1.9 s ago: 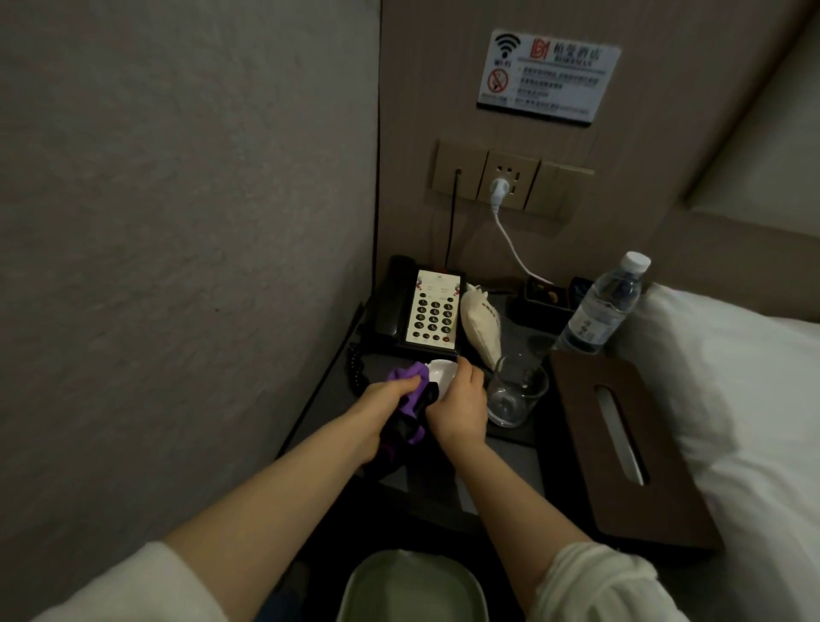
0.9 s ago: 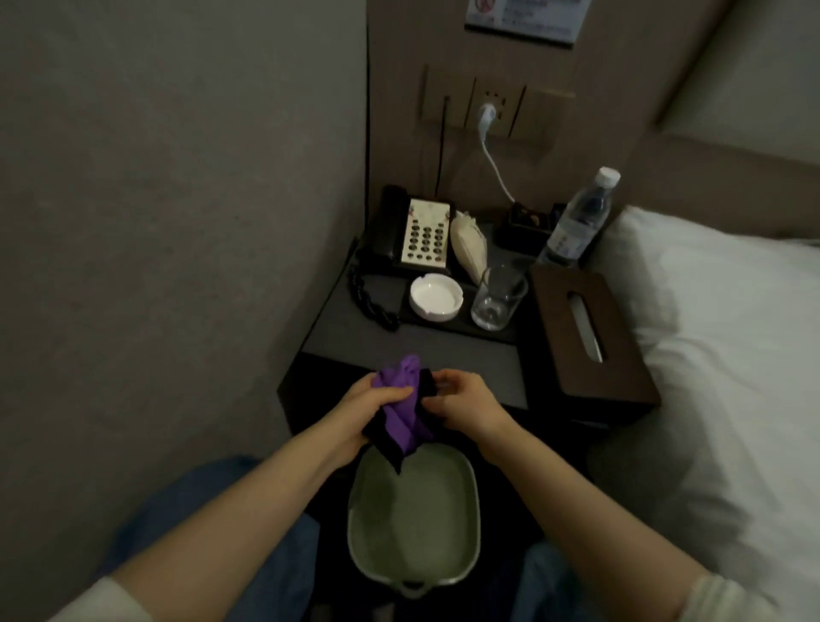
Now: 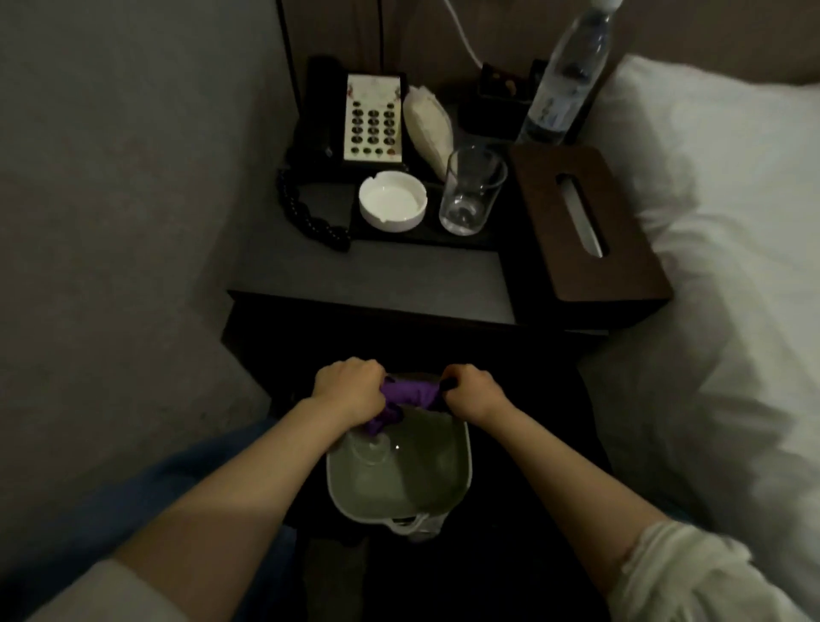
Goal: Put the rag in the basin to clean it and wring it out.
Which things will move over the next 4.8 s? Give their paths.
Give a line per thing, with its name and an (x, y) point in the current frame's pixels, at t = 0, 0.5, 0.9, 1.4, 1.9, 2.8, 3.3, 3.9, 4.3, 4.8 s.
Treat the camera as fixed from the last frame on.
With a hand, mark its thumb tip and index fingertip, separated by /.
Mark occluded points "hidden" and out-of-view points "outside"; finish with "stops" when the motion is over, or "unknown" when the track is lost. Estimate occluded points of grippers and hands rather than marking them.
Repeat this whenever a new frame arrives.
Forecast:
purple and black rag: (407, 398) (397, 429) (392, 430) (411, 431) (422, 427) (416, 398) (412, 404) (411, 408) (402, 429) (406, 433)
left hand: (376, 390)/(379, 385) (370, 465)/(389, 435) (380, 476)/(388, 437) (403, 437)/(403, 432) (417, 420)/(395, 393) (395, 409)/(388, 393) (377, 413)/(389, 406) (385, 378)/(393, 363) (388, 480)/(400, 449) (387, 476)/(388, 472)
right hand: (448, 393)/(438, 383) (434, 417)/(429, 404) (424, 456)/(424, 443) (416, 426)/(415, 421) (406, 383)/(439, 385) (441, 365)/(469, 363) (457, 373)/(479, 371) (446, 374)/(452, 371) (424, 475)/(415, 433) (419, 461)/(415, 441)

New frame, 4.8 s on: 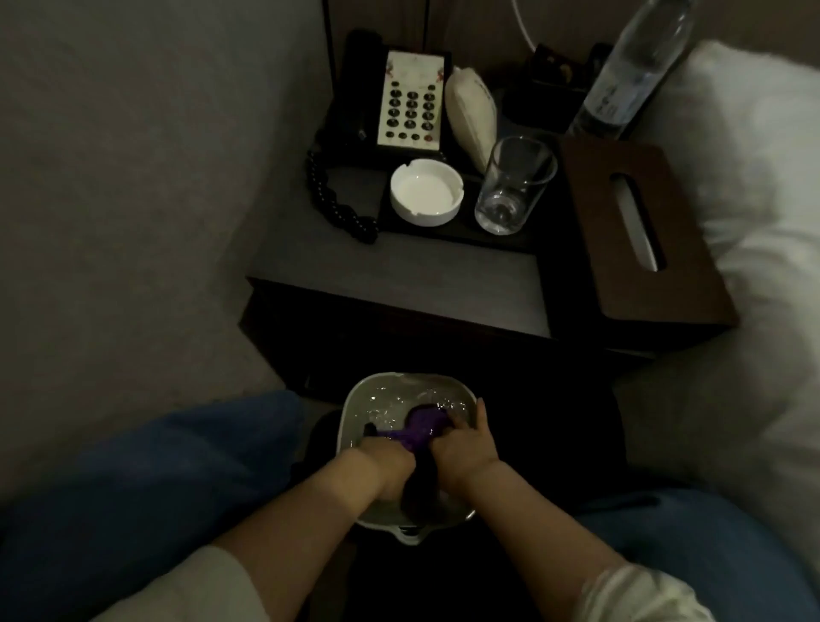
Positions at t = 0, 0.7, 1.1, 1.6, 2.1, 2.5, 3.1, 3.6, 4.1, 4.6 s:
purple and black rag: (420, 436) (424, 395) (422, 459) (443, 414) (427, 405) (415, 397) (420, 416) (416, 419) (429, 426) (420, 405)
left hand: (397, 480)/(398, 474) (391, 382)/(396, 377) (438, 406)/(447, 399) (438, 483)/(414, 389) (398, 419)/(418, 395) (399, 410)/(414, 373) (415, 369)/(444, 435) (430, 443)/(412, 450) (408, 424)/(420, 404) (436, 369)/(430, 410)
right hand: (431, 467)/(428, 444) (459, 358)/(473, 366) (423, 423)/(439, 409) (454, 403)/(472, 393) (458, 427)/(465, 380) (410, 466)/(418, 356) (439, 411)/(429, 391) (428, 408)/(419, 387) (430, 429)/(441, 433) (430, 413)/(436, 393)

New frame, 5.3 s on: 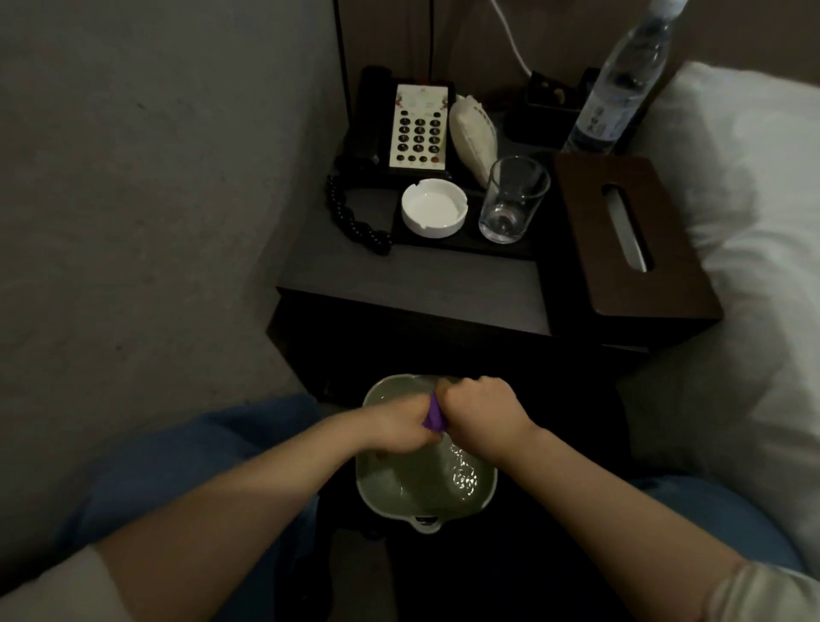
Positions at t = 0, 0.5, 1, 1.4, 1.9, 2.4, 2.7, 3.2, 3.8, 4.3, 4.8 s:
purple and black rag: (434, 414) (437, 409) (439, 405) (442, 321) (434, 326) (424, 312) (410, 335) (444, 356) (449, 321) (443, 301) (343, 254)
left hand: (436, 432)/(442, 425) (420, 416)/(451, 368) (444, 419)/(445, 381) (419, 298)/(432, 279) (436, 314)/(434, 297) (381, 257)/(394, 257) (387, 255)/(403, 248) (411, 274)/(438, 294) (395, 271)/(430, 298) (402, 268)/(397, 286) (304, 253)/(280, 212)
right hand: (441, 411)/(440, 395) (438, 415)/(442, 422) (438, 434)/(438, 408) (450, 379)/(437, 317) (453, 336)/(438, 311) (441, 356)/(442, 316) (439, 380)/(436, 294) (462, 357)/(443, 336) (478, 300)/(459, 321) (472, 281)/(463, 296) (367, 275)/(348, 228)

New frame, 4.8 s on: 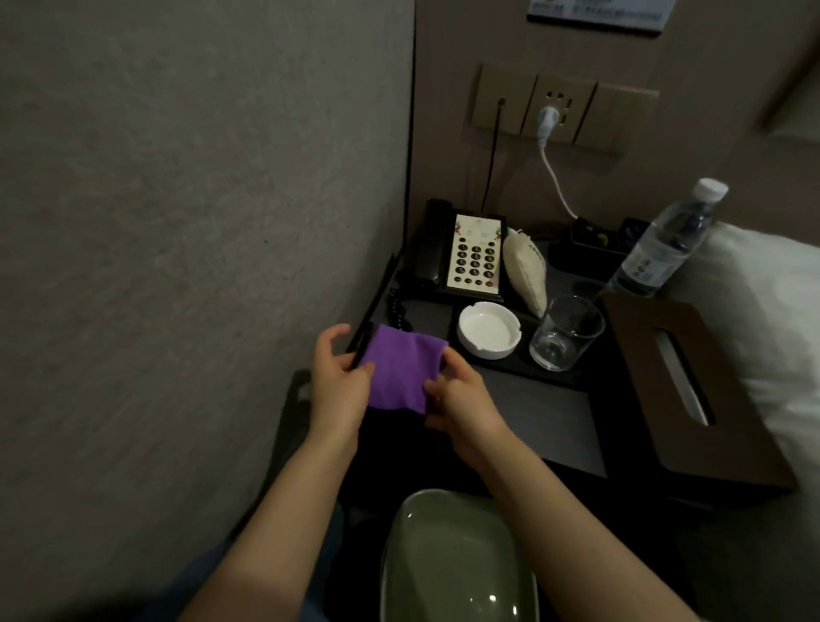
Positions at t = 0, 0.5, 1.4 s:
purple and black rag: (402, 369) (389, 360) (359, 375)
left hand: (368, 367)/(351, 326) (385, 388)/(395, 359) (441, 380)/(461, 360)
right hand: (424, 392)/(411, 347) (426, 377)/(408, 361) (456, 385)/(452, 347)

